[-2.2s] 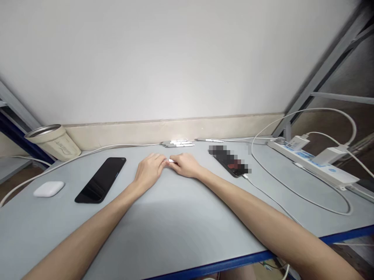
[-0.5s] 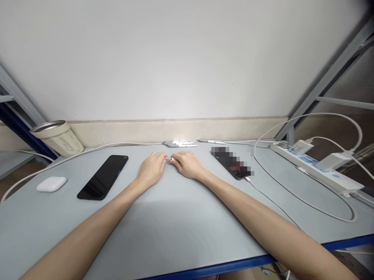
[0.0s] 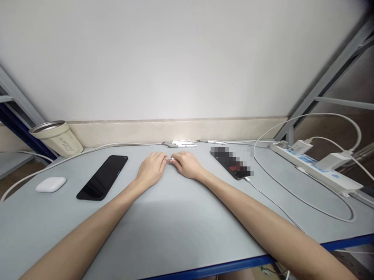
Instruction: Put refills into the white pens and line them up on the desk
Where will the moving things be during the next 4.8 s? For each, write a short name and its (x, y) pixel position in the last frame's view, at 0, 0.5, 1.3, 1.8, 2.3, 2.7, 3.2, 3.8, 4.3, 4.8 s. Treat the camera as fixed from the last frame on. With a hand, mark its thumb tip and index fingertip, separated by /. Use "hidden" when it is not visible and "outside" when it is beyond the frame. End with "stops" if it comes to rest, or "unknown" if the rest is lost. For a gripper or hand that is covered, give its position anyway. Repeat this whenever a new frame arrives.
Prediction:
left hand: (167, 159)/(167, 161) (166, 160)/(168, 158) (165, 159)/(166, 162) (165, 159)/(164, 164) (164, 157)/(162, 167) (167, 160)/(168, 160) (158, 158)/(160, 156) (162, 158)/(163, 159) (164, 159)/(165, 161) (162, 157)/(163, 159)

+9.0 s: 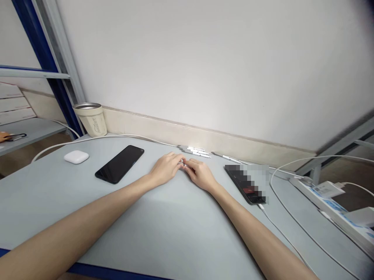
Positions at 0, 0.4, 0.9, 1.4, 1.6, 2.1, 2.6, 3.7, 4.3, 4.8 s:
white pen with grey grip: (183, 163) (183, 163) (185, 164) (185, 164) (185, 163) (186, 163) (186, 159) (197, 154) (184, 162) (184, 162)
left hand: (181, 164)/(185, 162) (180, 158)/(177, 165) (179, 157)/(176, 164) (179, 157)/(177, 164) (181, 161)/(181, 158) (180, 160)/(180, 157) (178, 162)/(179, 155) (184, 161)/(181, 161) (180, 159)/(179, 164) (178, 158)/(177, 164)
right hand: (185, 167)/(183, 168) (186, 166)/(184, 167) (188, 166)/(184, 166) (188, 166)/(185, 165) (189, 165)/(186, 166) (188, 165)/(185, 165) (190, 163)/(186, 159) (197, 157)/(193, 155) (186, 165)/(184, 162) (187, 162)/(186, 167)

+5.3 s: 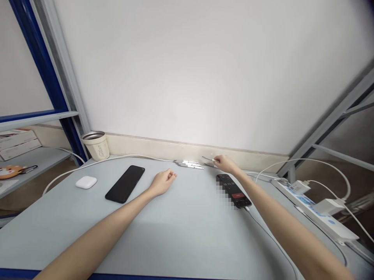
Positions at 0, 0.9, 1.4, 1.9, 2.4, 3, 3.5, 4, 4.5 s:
white pen with grey grip: (212, 160) (215, 168) stops
white pen with grey grip: hidden (184, 170) (195, 168) (189, 167) (181, 176) stops
right hand: (213, 161)/(214, 164) (188, 172)/(189, 172) (190, 168)/(192, 178) (186, 170)/(191, 178) (182, 178)/(184, 182) stops

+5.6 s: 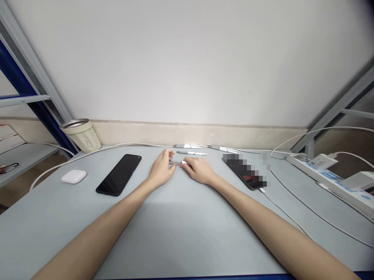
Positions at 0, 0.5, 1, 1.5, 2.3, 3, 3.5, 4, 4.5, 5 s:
left hand: (175, 164)/(174, 156) (177, 164)/(176, 160) (180, 163)/(179, 159) (176, 157)/(173, 170) (178, 159)/(178, 162) (179, 158)/(172, 170) (180, 163)/(181, 161) (170, 157)/(171, 159) (177, 161)/(176, 163) (177, 161)/(178, 165)

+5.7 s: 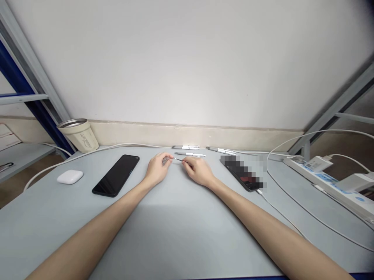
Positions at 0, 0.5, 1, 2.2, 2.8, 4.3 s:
white pen with grey grip: (182, 161) (181, 163) (182, 162) (179, 166) (179, 165) (189, 151)
left hand: (170, 160)/(173, 159) (173, 162)/(175, 162) (170, 162)/(173, 161) (176, 166)/(178, 165) (172, 160)/(171, 167) (173, 162)/(172, 157)
right hand: (185, 162)/(183, 166) (184, 164)/(181, 167) (184, 163)/(182, 167) (180, 167)/(178, 169) (181, 167)/(179, 168) (190, 154)/(189, 158)

